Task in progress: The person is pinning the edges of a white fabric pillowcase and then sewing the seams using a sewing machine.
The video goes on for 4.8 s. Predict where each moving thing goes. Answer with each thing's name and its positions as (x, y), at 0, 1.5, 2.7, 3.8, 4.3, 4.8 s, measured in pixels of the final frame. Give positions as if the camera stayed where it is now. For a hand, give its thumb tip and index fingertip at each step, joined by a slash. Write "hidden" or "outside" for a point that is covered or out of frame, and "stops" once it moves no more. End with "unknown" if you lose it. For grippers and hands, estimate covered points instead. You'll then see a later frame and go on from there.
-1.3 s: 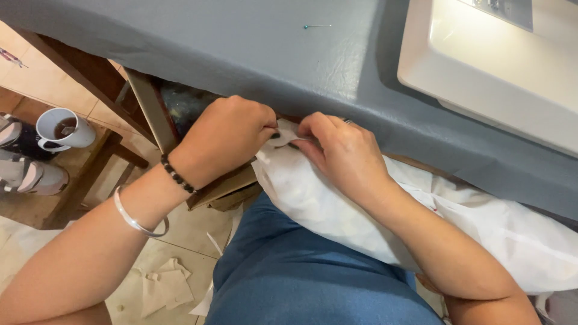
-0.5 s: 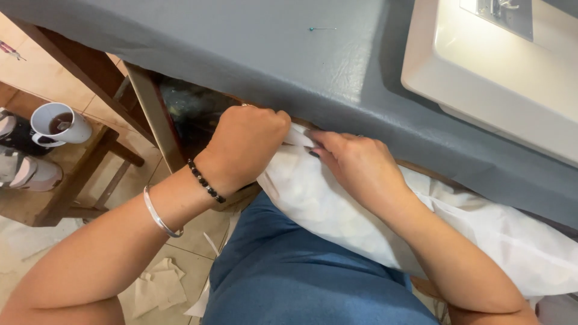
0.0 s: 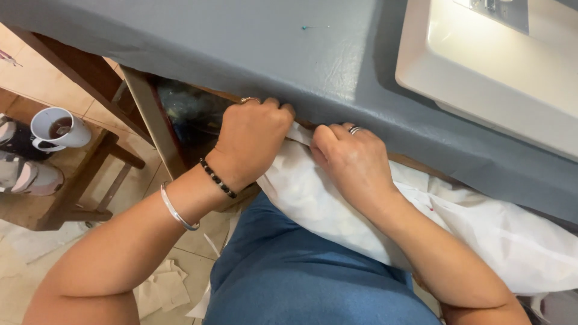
left hand: (270, 124)/(274, 127) (258, 129)/(262, 129) (257, 146)/(262, 145) (281, 162)/(278, 145) (278, 157)/(282, 154) (268, 133)/(272, 138)
right hand: (318, 150)/(328, 152) (298, 141)/(295, 135) (286, 142)/(293, 137) (312, 165)/(313, 150) (321, 163)/(321, 160) (307, 161)/(309, 155)

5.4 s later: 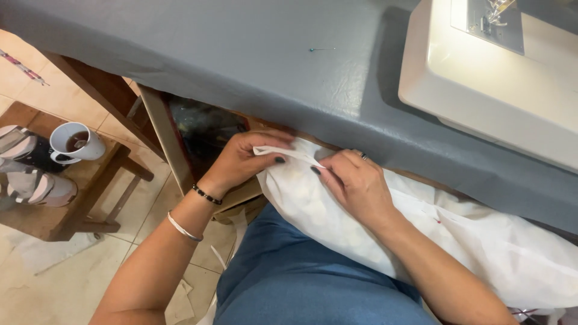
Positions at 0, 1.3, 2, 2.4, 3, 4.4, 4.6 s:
white stuffed fabric pillowcase: (420, 235) (447, 239) (395, 232) (379, 232) (342, 232) (355, 226) (357, 228)
blue-headed sewing pin: (321, 49) (321, 49) hidden hidden (287, 186) hidden hidden
left hand: (283, 157)/(287, 144) (277, 151)/(281, 154) (272, 148)/(278, 147) (273, 150)/(279, 148) (271, 149)/(277, 146) (272, 155)/(278, 149) (270, 155)/(276, 150)
right hand: (319, 169)/(322, 169) (349, 188)/(351, 185) (320, 50)/(326, 46) (318, 47)/(324, 47) (294, 187)/(293, 187) (298, 177)/(302, 179) (304, 174)/(306, 180)

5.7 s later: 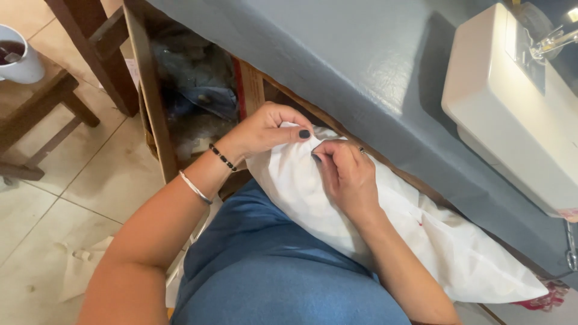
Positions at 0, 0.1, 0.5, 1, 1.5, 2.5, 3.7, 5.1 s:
white stuffed fabric pillowcase: (388, 221) (390, 223) (396, 225) (419, 233) (430, 237) outside (385, 71) outside
blue-headed sewing pin: hidden hidden hidden (318, 150) (320, 151) hidden outside outside
left hand: (311, 132)/(314, 129) (313, 134)/(316, 131) (316, 139)/(317, 136) (307, 127)/(312, 119) (292, 136)/(299, 135) unknown
right hand: (320, 152)/(319, 154) (318, 154)/(318, 156) (317, 155)/(320, 157) (343, 163)/(351, 155) (365, 199)/(372, 173) outside outside outside

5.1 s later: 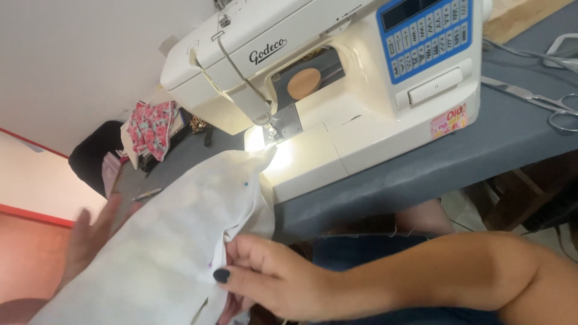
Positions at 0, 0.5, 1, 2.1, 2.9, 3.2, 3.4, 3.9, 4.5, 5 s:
white stuffed fabric pillowcase: (154, 271) (180, 262) (184, 250) (213, 242) (221, 211) (225, 220) (229, 222) (230, 223) (232, 217) (220, 217)
right hand: (220, 283)/(218, 282) (264, 218)/(257, 225) (267, 194)/(248, 183) (285, 200)/(290, 202) (274, 191)/(281, 193) (306, 136)/(279, 150) (309, 130)/(286, 145) (299, 138)/(300, 143) (293, 127)/(299, 138) (286, 118)/(296, 137)

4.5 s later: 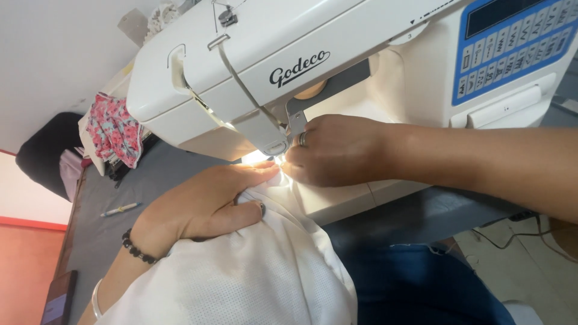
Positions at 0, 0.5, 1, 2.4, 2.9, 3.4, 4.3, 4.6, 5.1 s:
white stuffed fabric pillowcase: (239, 275) (226, 280) (248, 277) (252, 274) (252, 285) (244, 280) (224, 300) (226, 296) (236, 288)
left hand: (257, 207)/(282, 172) (244, 205)/(270, 172) (264, 211)/(287, 180) (260, 207)/(268, 191) (258, 210)/(254, 210) (251, 202)/(263, 193) (183, 269)/(232, 240) (209, 245)/(247, 223) (253, 230)/(257, 224)
right hand: (308, 149)/(317, 166) (300, 139)/(314, 165) (310, 144)/(324, 150) unknown

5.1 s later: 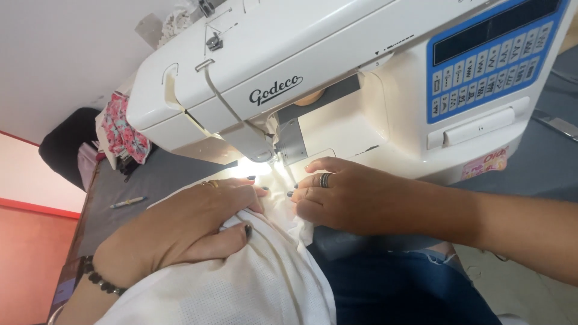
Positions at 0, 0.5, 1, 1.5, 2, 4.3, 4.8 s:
white stuffed fabric pillowcase: (226, 284) (234, 281) (235, 277) (238, 273) (237, 273) (241, 274) (234, 273)
left hand: (245, 231)/(250, 225) (252, 212)/(242, 209) (260, 206)/(259, 211) (257, 203)/(242, 209) (260, 202)/(270, 201) (264, 204)/(274, 207) (262, 206)/(269, 209)
right hand: (306, 197)/(311, 207) (309, 196)/(309, 202) (307, 173)/(331, 196) (304, 197)/(311, 194) (309, 196)/(320, 184) unknown

